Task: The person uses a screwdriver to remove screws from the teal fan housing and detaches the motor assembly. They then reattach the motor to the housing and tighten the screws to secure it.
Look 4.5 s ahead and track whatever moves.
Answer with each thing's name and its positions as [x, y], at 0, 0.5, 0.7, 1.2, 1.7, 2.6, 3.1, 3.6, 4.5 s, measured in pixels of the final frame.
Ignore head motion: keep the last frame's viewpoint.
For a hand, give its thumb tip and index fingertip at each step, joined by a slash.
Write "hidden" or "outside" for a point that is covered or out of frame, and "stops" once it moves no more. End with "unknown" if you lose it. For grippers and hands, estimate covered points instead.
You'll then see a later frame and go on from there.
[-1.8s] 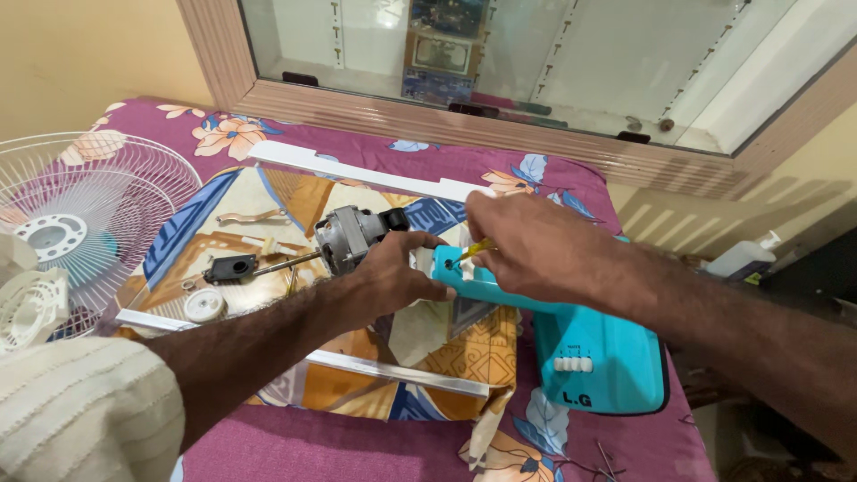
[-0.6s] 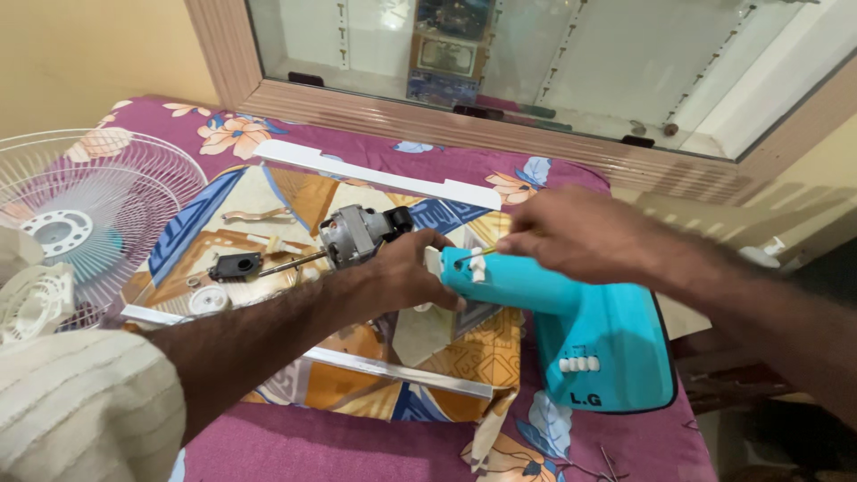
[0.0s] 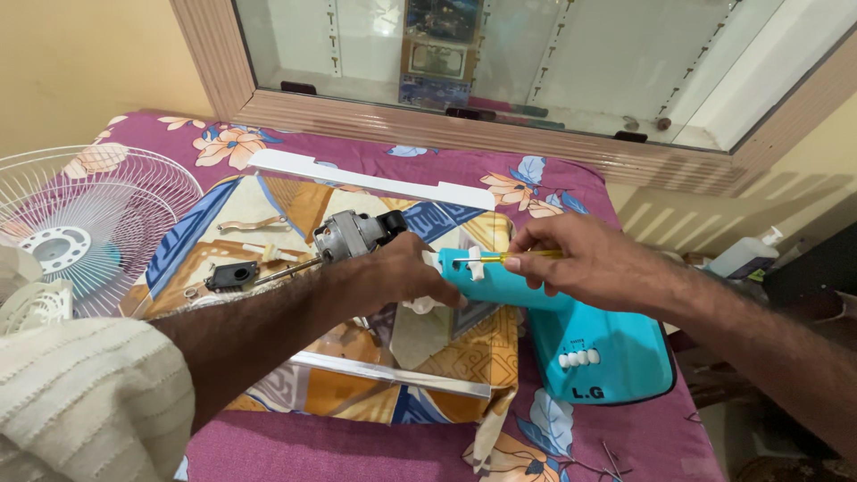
teal fan base housing: [589, 324] [588, 324] [587, 321] [571, 308] [565, 304] [598, 295] stops
yellow-handled screwdriver: [509, 256] [542, 266] [553, 271] [514, 234] [507, 213] [437, 169] [421, 203] [457, 245] [413, 237]
left hand: [459, 303]/[429, 260] [456, 308]/[427, 260] [461, 298]/[430, 252] [433, 306]/[428, 229] [356, 331]/[360, 292] [266, 246]/[277, 224] [286, 254]/[294, 237] [263, 248]/[268, 236] [259, 233]/[266, 238]
right hand: [501, 262]/[516, 267] [526, 286]/[542, 269] [536, 299]/[550, 275] [499, 285]/[509, 225] [490, 264]/[494, 228] [410, 175]/[442, 199] [394, 211]/[409, 237] [426, 251]/[436, 279] [389, 254]/[400, 279]

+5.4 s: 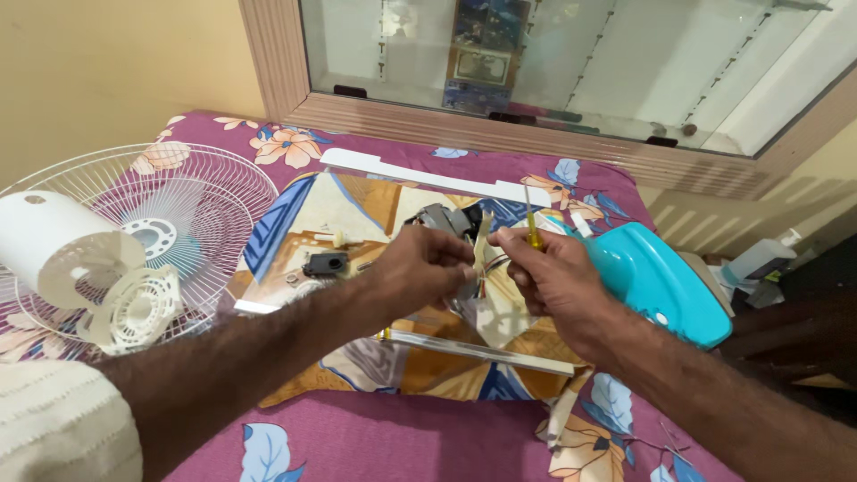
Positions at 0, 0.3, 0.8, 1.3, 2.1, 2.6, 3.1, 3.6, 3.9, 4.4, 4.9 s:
teal fan base housing: [645, 281] [645, 281] [645, 281] [642, 297] [630, 309] [644, 309] [689, 302] [684, 296] [670, 325] [668, 309] [660, 302]
yellow-handled screwdriver: [533, 230] [599, 211] [614, 215] [590, 204] [577, 224] [577, 228] [578, 231] [578, 235] [576, 233] stops
grey metal fan motor: [439, 225] [439, 225] [439, 225] [439, 225] [433, 243] [438, 248] [446, 232] [453, 228] [446, 223] [460, 234] [458, 238]
flat bent metal link arm: [481, 250] [516, 260] [499, 262] [432, 210] hidden hidden hidden [383, 233] [378, 238] [392, 241] hidden
left hand: [475, 274]/[475, 265] [492, 284]/[497, 277] [468, 255]/[481, 258] [414, 221]/[417, 221] [458, 227]/[397, 243] [459, 257]/[389, 222] [445, 255]/[406, 213] [443, 251]/[415, 206] [444, 244]/[419, 221] [464, 259]/[427, 231] [464, 255]/[413, 235]
right hand: [503, 235]/[494, 251] [559, 219]/[560, 236] [568, 233]/[572, 221] [550, 222]/[547, 219] [565, 291]/[552, 227] [573, 289]/[557, 227] [597, 303]/[582, 246] [572, 277]/[575, 233] [565, 284]/[585, 237] [566, 287]/[565, 237] [559, 288]/[549, 238]

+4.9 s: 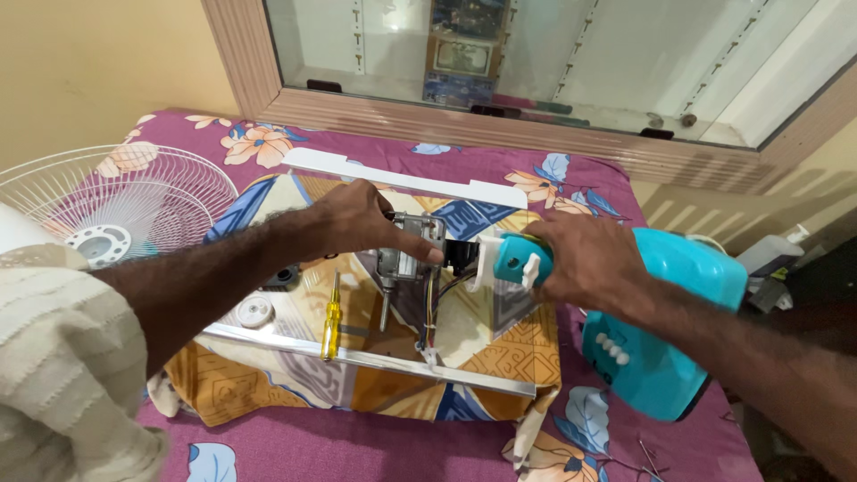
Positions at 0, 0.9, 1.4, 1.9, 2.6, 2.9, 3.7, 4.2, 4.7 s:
teal fan base housing: [645, 308] [639, 318] [637, 304] [639, 310] [643, 311] [641, 309] [667, 310] [662, 304] [662, 304]
yellow-handled screwdriver: [549, 238] [548, 245] [560, 252] [557, 251] [558, 252] [559, 250] [563, 252] [531, 318] [506, 306]
grey metal fan motor: [418, 246] [398, 246] [394, 239] [395, 242] [390, 235] stops
flat bent metal link arm: hidden hidden hidden hidden [280, 285] [267, 282] [384, 315] [467, 338] [467, 333]
left hand: [429, 263]/[383, 239] [408, 241]/[375, 249] [401, 227]/[369, 243] [394, 214]/[358, 242] [351, 264]/[338, 264] [329, 233]/[326, 236] [400, 246]/[418, 278] [400, 235]/[439, 259] [463, 335]/[462, 307]
right hand: [534, 295]/[526, 241] [538, 296]/[530, 234] [548, 300]/[540, 250] [541, 299]/[533, 239] [540, 296]/[536, 252] [545, 295]/[545, 240] [528, 261]/[536, 281] [504, 369]/[486, 344] [486, 341]/[474, 333]

